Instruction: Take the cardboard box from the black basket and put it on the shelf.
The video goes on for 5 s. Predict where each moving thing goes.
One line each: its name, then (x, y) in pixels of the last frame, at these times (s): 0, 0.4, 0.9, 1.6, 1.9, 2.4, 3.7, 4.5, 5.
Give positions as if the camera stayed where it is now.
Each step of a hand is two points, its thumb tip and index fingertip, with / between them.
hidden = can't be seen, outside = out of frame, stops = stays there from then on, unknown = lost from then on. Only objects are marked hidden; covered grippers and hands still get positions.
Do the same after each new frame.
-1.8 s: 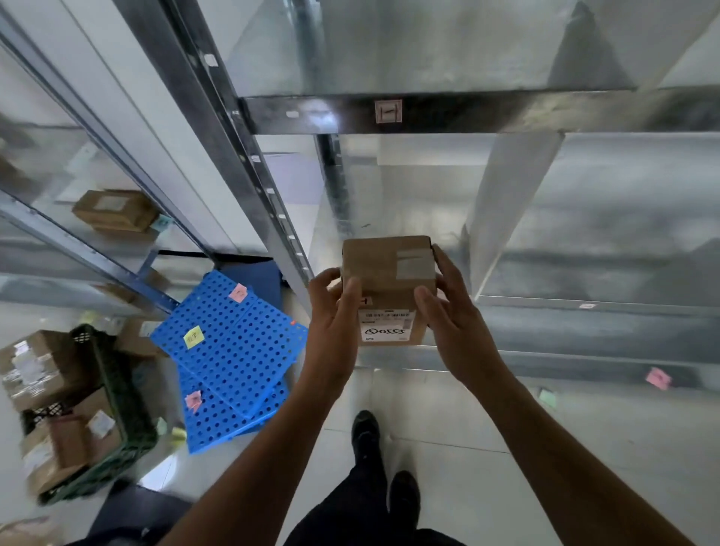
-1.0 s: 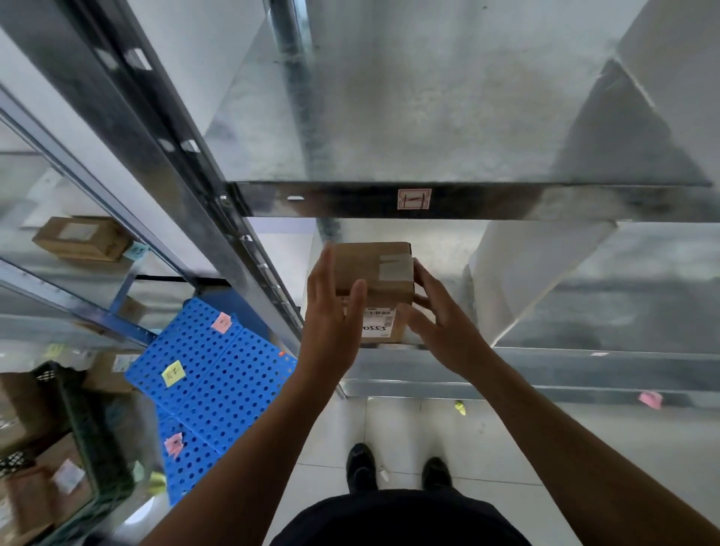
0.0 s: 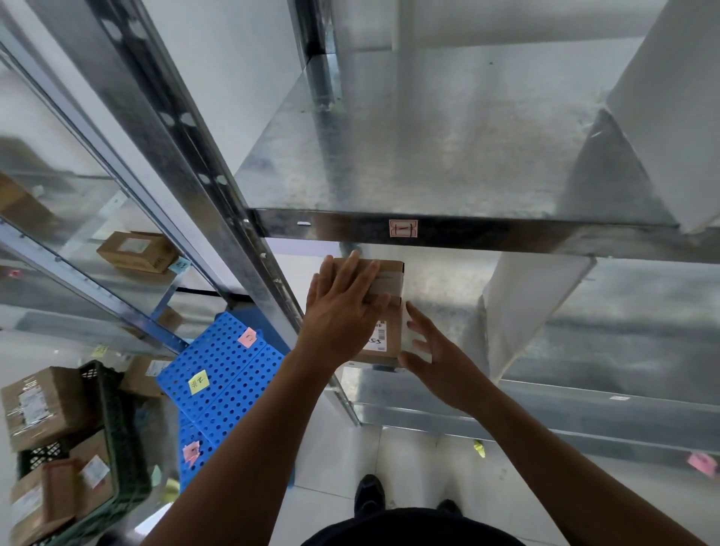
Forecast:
left hand: (382, 292)/(371, 260) (382, 336)/(356, 299) (343, 523)/(306, 479) outside unknown
right hand: (395, 349)/(399, 309) (408, 369)/(401, 326) (368, 492)/(352, 440) outside unknown

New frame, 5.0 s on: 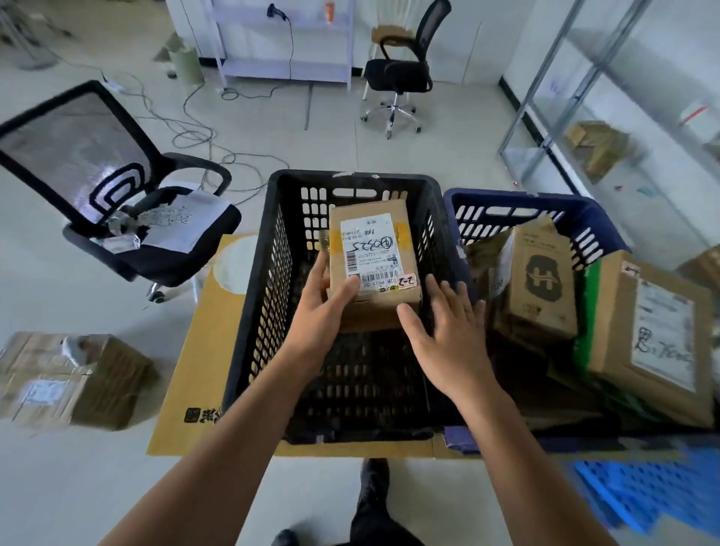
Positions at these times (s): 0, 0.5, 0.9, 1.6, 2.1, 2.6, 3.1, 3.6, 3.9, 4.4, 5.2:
cardboard box with yellow tape: (374, 261) (403, 371) outside outside outside outside outside outside outside hidden hidden
left hand: (362, 279)/(331, 249) (334, 489)/(311, 389) outside/(383, 545) outside outside outside outside outside outside unknown
right hand: (402, 304)/(427, 271) (385, 499)/(441, 433) outside outside outside outside unknown

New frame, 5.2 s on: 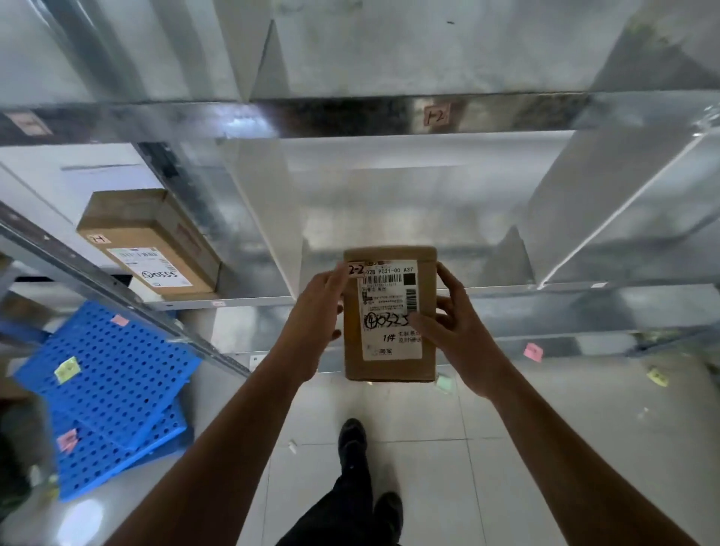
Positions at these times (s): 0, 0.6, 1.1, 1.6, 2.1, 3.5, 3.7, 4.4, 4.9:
cardboard box with yellow tape: (389, 314) (370, 251) (360, 248) (359, 244) (364, 250) (364, 250) hidden hidden hidden
left hand: (344, 263)/(361, 284) (339, 195)/(337, 203) (354, 204)/(340, 203) (359, 198)/(339, 183) (374, 203)/(354, 189) outside outside unknown
right hand: (405, 318)/(431, 266) (385, 223)/(398, 190) (384, 220)/(394, 190) (386, 214)/(395, 188) (409, 242)/(415, 221) outside outside unknown

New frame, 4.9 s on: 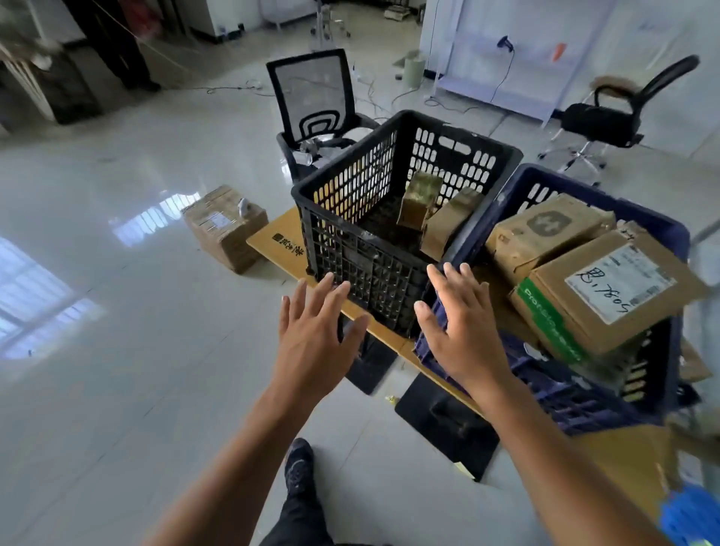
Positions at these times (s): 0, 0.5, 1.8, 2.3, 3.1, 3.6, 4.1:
small taped cardboard box with handwritten characters: (419, 202) (419, 202) (416, 189) (374, 157) (324, 268) outside outside
left hand: (363, 310)/(348, 280) (381, 180)/(377, 157) (429, 193)/(419, 168) (346, 156)/(361, 120) (277, 255)/(323, 219) outside outside
right hand: (422, 301)/(433, 264) (406, 201)/(430, 182) (449, 182)/(467, 176) (370, 174)/(411, 174) (308, 272)/(353, 266) outside unknown

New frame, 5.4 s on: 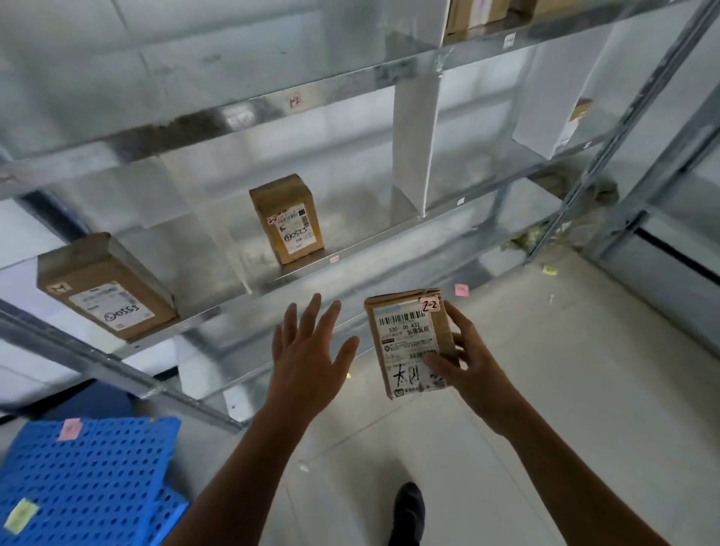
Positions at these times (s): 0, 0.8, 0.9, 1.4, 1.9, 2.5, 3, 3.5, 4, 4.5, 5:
small taped cardboard box with handwritten characters: (412, 342) (371, 238) (365, 228) (348, 216) stops
left hand: (354, 337)/(334, 299) (315, 199)/(299, 191) (311, 194)/(295, 186) (302, 187)/(285, 181) (302, 183)/(283, 177) (307, 189)/(283, 181) (293, 227)/(273, 224) (226, 537)/outside unknown
right hand: (425, 358)/(441, 305) (373, 225)/(386, 189) (366, 215)/(378, 184) (352, 209)/(356, 180) (339, 194)/(327, 176) (341, 200)/(329, 183) (327, 229)/(314, 218) (257, 433)/(232, 421) outside unknown

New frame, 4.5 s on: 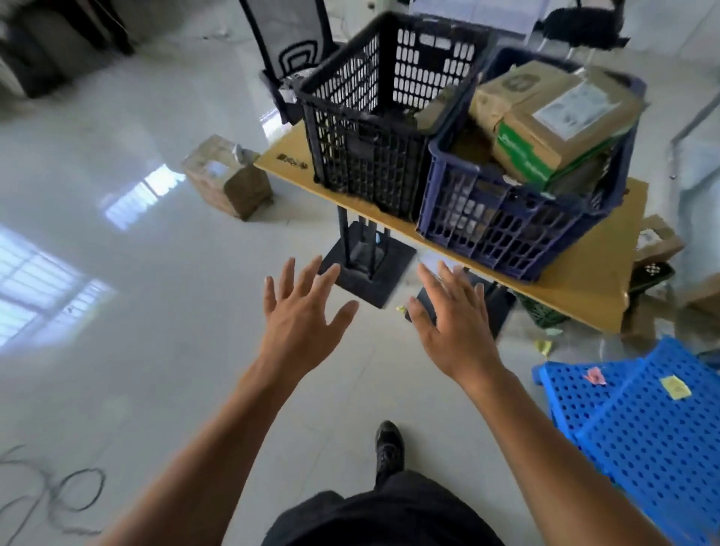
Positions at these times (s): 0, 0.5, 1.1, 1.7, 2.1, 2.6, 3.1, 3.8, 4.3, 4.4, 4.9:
flat cardboard box labeled 77: (434, 110) (434, 110) (434, 110) (434, 110) (443, 100) (418, 85) (380, 48) (308, 103) (279, 280) (272, 325) outside
left hand: (353, 299)/(336, 263) (316, 161)/(304, 139) (380, 78)/(379, 48) (444, 109)/(444, 90) (439, 122)/(438, 100) (415, 79)/(418, 56) (343, 53)/(357, 15) (263, 104)/(288, 71) (263, 222)/(293, 219) (260, 250)/(296, 243) outside
right hand: (414, 296)/(421, 262) (370, 154)/(381, 138) (408, 80)/(432, 73) (444, 70)/(466, 65) (443, 77)/(464, 77) (422, 70)/(447, 61) (368, 61)/(387, 44) (286, 104)/(326, 102) (252, 289)/(290, 303) (241, 333)/(279, 358) outside

